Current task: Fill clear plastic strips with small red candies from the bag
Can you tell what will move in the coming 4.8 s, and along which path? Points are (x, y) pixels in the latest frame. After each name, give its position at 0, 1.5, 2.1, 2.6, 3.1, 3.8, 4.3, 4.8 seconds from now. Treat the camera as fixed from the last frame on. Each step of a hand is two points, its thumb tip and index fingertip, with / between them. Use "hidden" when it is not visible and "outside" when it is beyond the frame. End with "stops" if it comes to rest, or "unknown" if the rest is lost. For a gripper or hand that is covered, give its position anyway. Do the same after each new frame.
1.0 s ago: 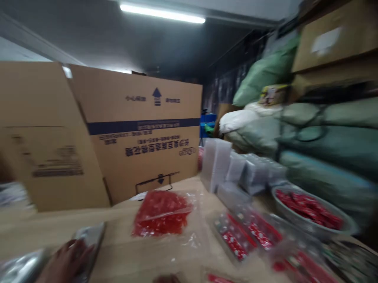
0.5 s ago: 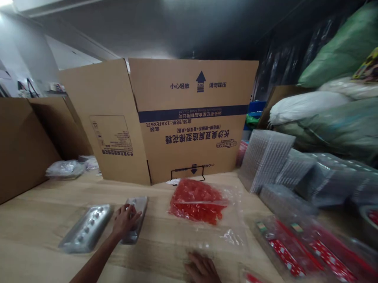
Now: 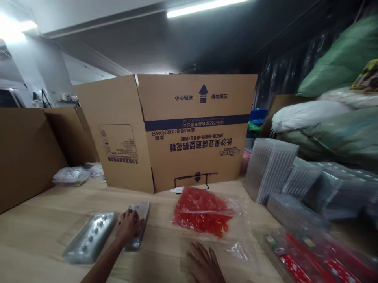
clear plastic strip: (207, 252) (188, 248) (187, 249) (181, 246) (181, 252) stops
clear plastic strip: hidden hidden hidden hidden outside (150, 251) (154, 262) outside
clear plastic strip: hidden hidden hidden hidden hidden hidden (154, 280) outside
left hand: (140, 219)/(138, 219) (137, 217)/(135, 218) (134, 212)/(133, 217) (137, 210)/(136, 212) unknown
right hand: (191, 268)/(182, 248) (158, 254)/(157, 253) (166, 255)/(164, 245) (169, 277)/(169, 257) outside/(140, 275) (160, 268)/(160, 249) outside/(159, 262) outside

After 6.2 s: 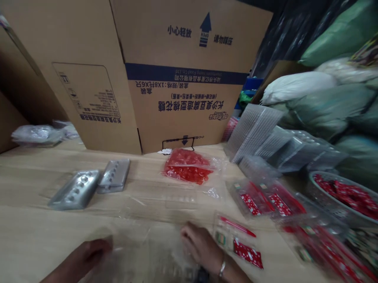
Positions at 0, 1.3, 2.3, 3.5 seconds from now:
clear plastic strip: (146, 255) (152, 234) stops
left hand: (106, 250)/(109, 254) (136, 226)/(140, 214) (138, 232)/(139, 214) (195, 211)/(191, 204)
right hand: (185, 232)/(182, 235) (185, 242)/(186, 246) (207, 263)/(204, 266) (199, 205)/(197, 200)

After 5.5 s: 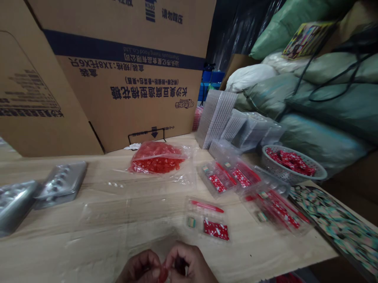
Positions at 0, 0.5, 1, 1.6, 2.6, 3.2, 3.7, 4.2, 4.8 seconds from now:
small red candy: (163, 274) (162, 256) (163, 239) (155, 236) (165, 218) stops
small red candy: hidden hidden hidden hidden (177, 269) (178, 272) outside outside (175, 263)
right hand: (171, 277)/(165, 274) (162, 267)/(160, 255) (164, 243)/(163, 240) (160, 237)/(156, 230) (179, 279)/(179, 279) (186, 282)/outside outside outside (180, 253)/(176, 256)

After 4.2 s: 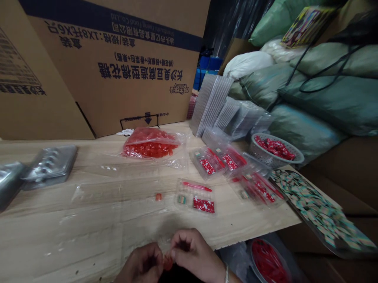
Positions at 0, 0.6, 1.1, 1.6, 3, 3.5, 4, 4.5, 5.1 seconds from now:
small red candy: (168, 261) (166, 232) hidden hidden hidden hidden hidden hidden hidden
small red candy: hidden hidden hidden hidden hidden (154, 181) (156, 180) (148, 192) (144, 172)
left hand: (166, 262)/(159, 268) (165, 233)/(167, 236) unknown
right hand: (168, 257)/(170, 257) (170, 224)/(167, 227) (161, 154)/(164, 148) (169, 176)/(166, 175) (140, 175)/(139, 174) (158, 181)/(156, 182) (163, 186)/(159, 185) (153, 193)/(150, 191) (151, 178)/(145, 177)

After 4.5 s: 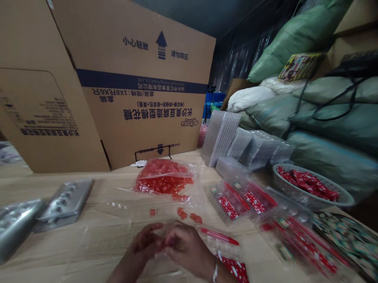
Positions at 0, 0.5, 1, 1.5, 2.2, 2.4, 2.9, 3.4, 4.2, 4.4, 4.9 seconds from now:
small red candy: (162, 244) (157, 213) (162, 212) stops
small red candy: (156, 241) (156, 241) (161, 239) (166, 211) hidden hidden hidden hidden (170, 210) stops
small red candy: hidden hidden hidden hidden hidden hidden hidden hidden (176, 236) (159, 249) (155, 256)
left hand: (160, 233)/(160, 222) (148, 227)/(153, 229) (160, 239)/(156, 236) (149, 218)/(155, 217) unknown
right hand: (167, 244)/(165, 242) (164, 220)/(158, 219) (163, 248)/(159, 242) (168, 212)/(164, 211) unknown

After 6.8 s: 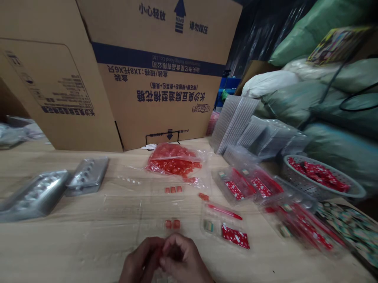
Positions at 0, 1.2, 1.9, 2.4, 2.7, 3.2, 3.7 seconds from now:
small red candy: (161, 253) (175, 210) (165, 220) (161, 224) stops
small red candy: (203, 197) (203, 197) (203, 197) (203, 197) (204, 194) (158, 200) (161, 208)
left hand: (160, 252)/(165, 250) (177, 214)/(177, 207) (165, 217)/(162, 216) (149, 200)/(155, 200) (160, 191)/(162, 197) (157, 201)/(156, 199) (162, 208)/(161, 208)
right hand: (157, 266)/(163, 257) (178, 209)/(177, 207) (165, 219)/(168, 215) (165, 195)/(161, 193) (207, 196)/(202, 198) (157, 196)/(157, 197) (160, 203)/(161, 207)

